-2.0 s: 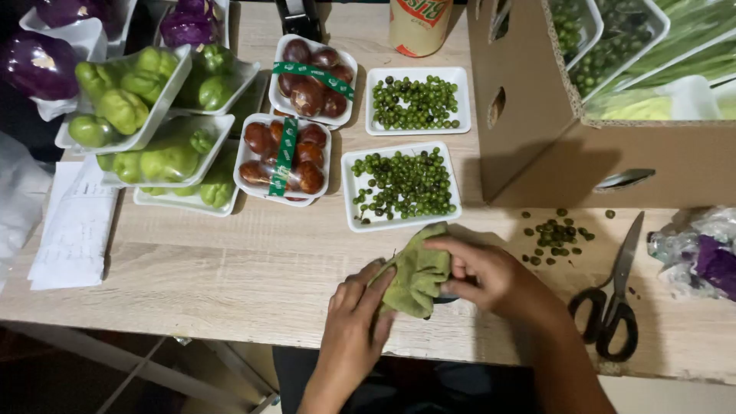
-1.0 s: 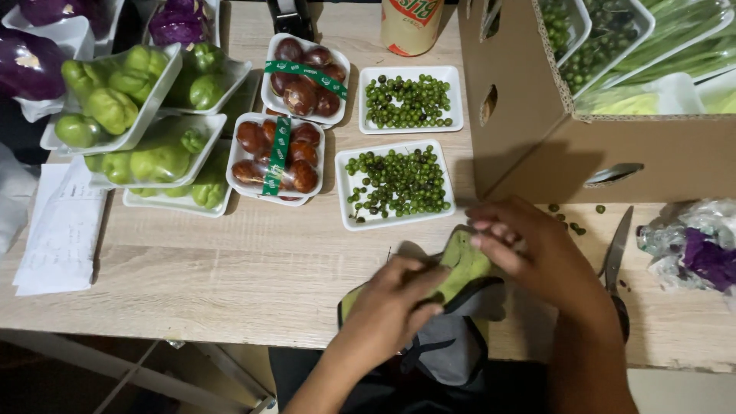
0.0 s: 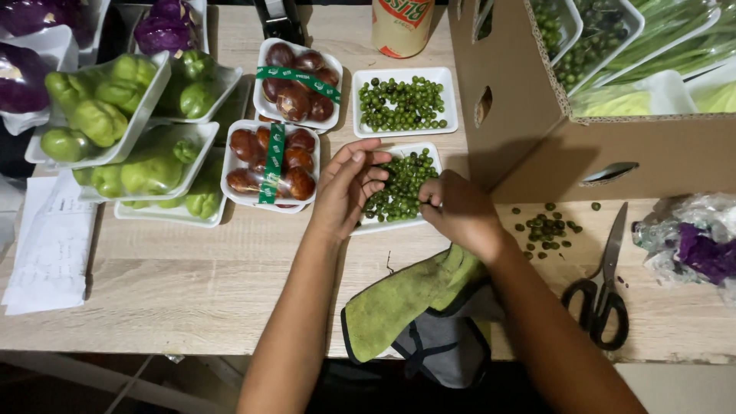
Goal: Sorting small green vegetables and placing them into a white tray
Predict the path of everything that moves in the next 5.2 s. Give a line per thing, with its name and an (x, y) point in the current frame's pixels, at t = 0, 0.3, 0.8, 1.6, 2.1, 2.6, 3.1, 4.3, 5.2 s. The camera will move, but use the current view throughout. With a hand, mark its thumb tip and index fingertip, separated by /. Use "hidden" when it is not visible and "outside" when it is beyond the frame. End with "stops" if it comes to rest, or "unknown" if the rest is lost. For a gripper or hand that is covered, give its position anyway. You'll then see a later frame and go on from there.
handful of small green berries: hidden hidden hidden hidden hidden hidden (411, 174) (362, 171) (364, 165)
left hand: (360, 154)/(375, 141) (340, 143)/(385, 134) (362, 152)/(410, 149) (358, 159)/(366, 134) (372, 164)/(383, 156) (397, 177)/(413, 177) (388, 169)/(406, 162) (350, 151)/(377, 147) (319, 142)/(377, 136)
right hand: (425, 207)/(424, 204) (419, 182)/(410, 186) (419, 175)/(417, 188) (419, 207)/(410, 203) (416, 198)/(415, 189) (414, 187)/(414, 185) (416, 173)/(412, 171) (418, 199)/(417, 192) (424, 180)/(416, 171)

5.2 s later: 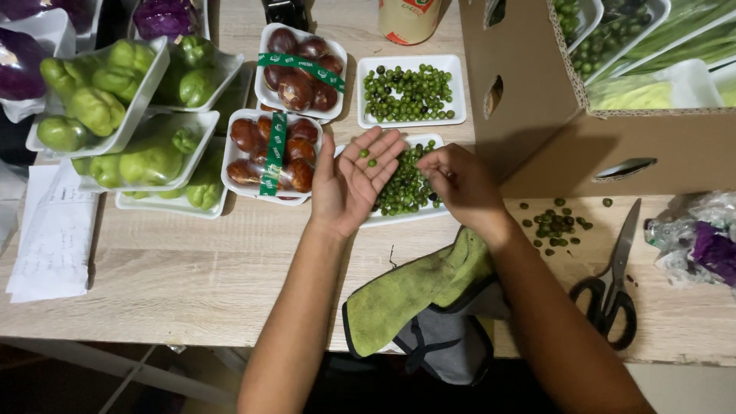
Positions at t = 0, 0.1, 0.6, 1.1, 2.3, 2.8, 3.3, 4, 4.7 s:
handful of small green berries: (368, 158) (362, 154) (361, 155) (374, 162) (381, 165) (357, 163) (373, 172) (401, 186) (364, 164)
left hand: (321, 134)/(381, 127) (313, 132)/(374, 123) (314, 132)/(371, 124) (332, 135)/(390, 130) (348, 140)/(391, 134) (337, 140)/(373, 133) (350, 140)/(391, 138) (376, 148)/(421, 160) (339, 137)/(379, 134)
right hand: (430, 173)/(421, 164) (416, 187)/(413, 180) (398, 202)/(394, 193) (411, 176)/(403, 166) (417, 168)/(416, 161) (407, 212)/(405, 204) (410, 181)/(405, 168) (409, 176)/(403, 168) (418, 202)/(421, 194)

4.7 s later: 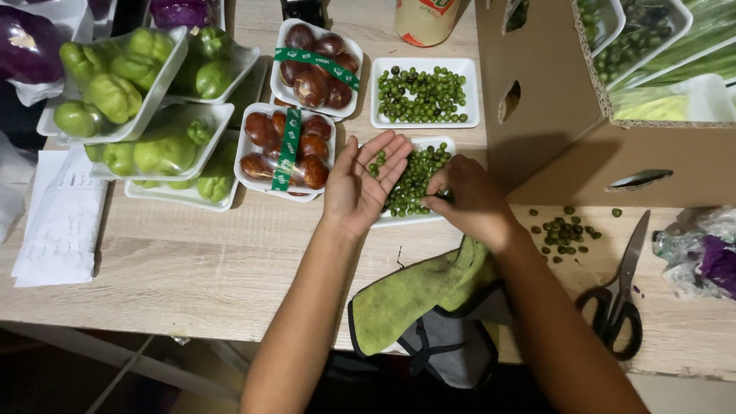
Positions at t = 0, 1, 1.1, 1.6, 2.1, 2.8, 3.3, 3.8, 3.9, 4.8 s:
handful of small green berries: (376, 163) (408, 180) (408, 180) (405, 181) (380, 169) (369, 156) (355, 149) (362, 152) stops
left hand: (353, 135)/(392, 134) (390, 148)/(431, 157) (388, 148)/(429, 156) (390, 151)/(426, 154) (368, 142)/(397, 136) (339, 131)/(378, 118) (318, 126)/(362, 111) (326, 128)/(370, 115) stops
right hand: (428, 203)/(430, 196) (429, 177)/(425, 171) (439, 166)/(436, 163) (436, 171)/(436, 161) (439, 204)/(433, 197) (437, 180)/(436, 172) (424, 189)/(422, 175) (430, 214)/(428, 209) (431, 214)/(430, 210) (434, 207)/(431, 196)

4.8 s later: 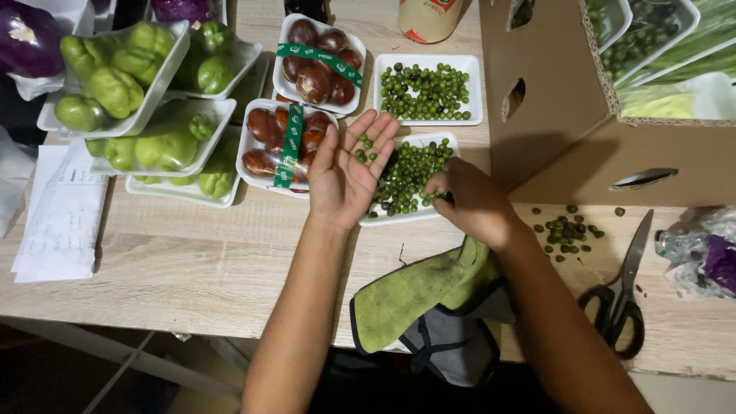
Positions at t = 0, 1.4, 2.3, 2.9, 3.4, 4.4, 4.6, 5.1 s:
handful of small green berries: (365, 149) (367, 150) (368, 153) (394, 176) (399, 182) (378, 169) (378, 169) (407, 182)
left hand: (330, 125)/(374, 111) (334, 125)/(378, 114) (338, 127)/(379, 115) (388, 147)/(417, 146) (406, 168)/(419, 156) (375, 145)/(395, 144) (375, 145)/(395, 145) (397, 152)/(429, 160)
right hand: (436, 204)/(433, 194) (426, 192)/(419, 171) (422, 206)/(424, 199) (429, 180)/(431, 173) (441, 168)/(439, 163) (410, 213)/(412, 207) (424, 196)/(418, 187) (430, 175)/(429, 169)

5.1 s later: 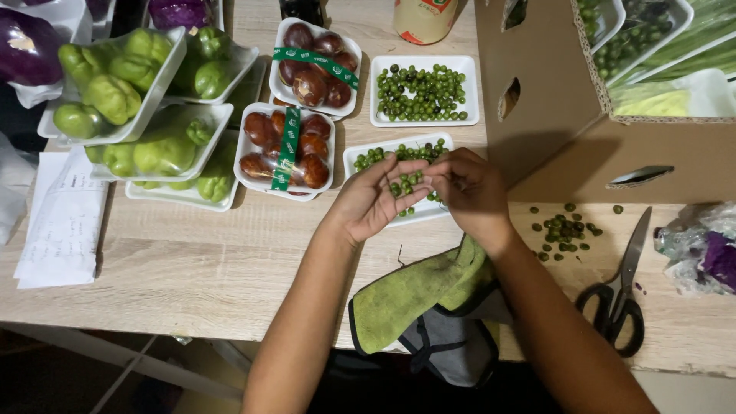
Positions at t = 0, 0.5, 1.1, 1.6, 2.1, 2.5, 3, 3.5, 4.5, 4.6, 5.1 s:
handful of small green berries: (405, 184) (381, 167) (386, 169) (400, 179) (375, 164) (380, 166) (380, 165) (404, 184) (410, 186) (410, 185) (372, 163)
left hand: (394, 154)/(426, 161) (367, 141)/(397, 139) (365, 140)/(400, 139) (382, 146)/(418, 153) (363, 140)/(391, 136) (369, 144)/(396, 139) (368, 143)/(395, 139) (395, 153)/(428, 160) (400, 157)/(430, 163) (399, 156)/(432, 162) (357, 143)/(385, 139)
right hand: (427, 176)/(427, 170) (417, 212)/(413, 212) (415, 215)/(414, 213) (422, 186)/(421, 184) (414, 203)/(418, 200) (405, 215)/(408, 213) (411, 208)/(415, 200) (427, 179)/(421, 174) (427, 172)/(428, 172) (436, 167)/(434, 169) (430, 198)/(428, 199)

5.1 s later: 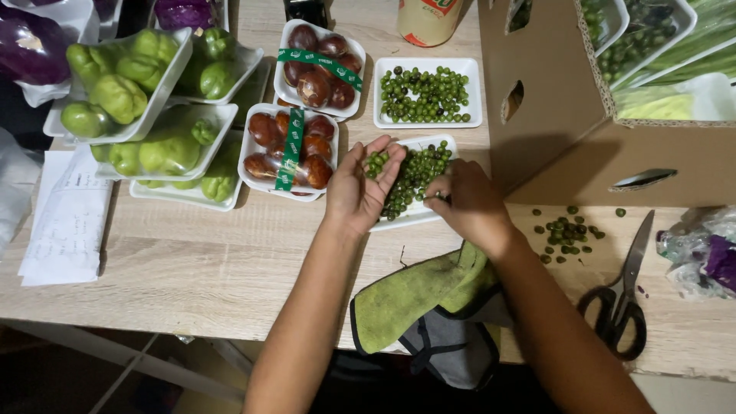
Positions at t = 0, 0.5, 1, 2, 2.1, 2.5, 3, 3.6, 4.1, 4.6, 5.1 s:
handful of small green berries: (375, 164) (380, 168) (408, 183) (374, 174) (377, 172) (379, 173) (393, 182) (380, 173) (384, 176) (406, 189) (404, 186)
left hand: (361, 144)/(388, 140) (370, 147)/(393, 143) (398, 156)/(430, 160) (356, 136)/(390, 138) (344, 136)/(395, 135) (341, 134)/(397, 135) (378, 143)/(419, 150) (354, 136)/(398, 137) (355, 137)/(402, 140) (389, 146)/(435, 158) (385, 142)/(434, 153)
right hand: (432, 200)/(431, 201) (434, 193)/(427, 180) (428, 181)/(428, 169) (426, 206)/(424, 200) (425, 208)/(425, 201) (425, 211)/(424, 203) (434, 181)/(433, 165) (420, 208)/(420, 199) (431, 178)/(430, 170) (440, 174)/(436, 171) (454, 166)/(449, 159)

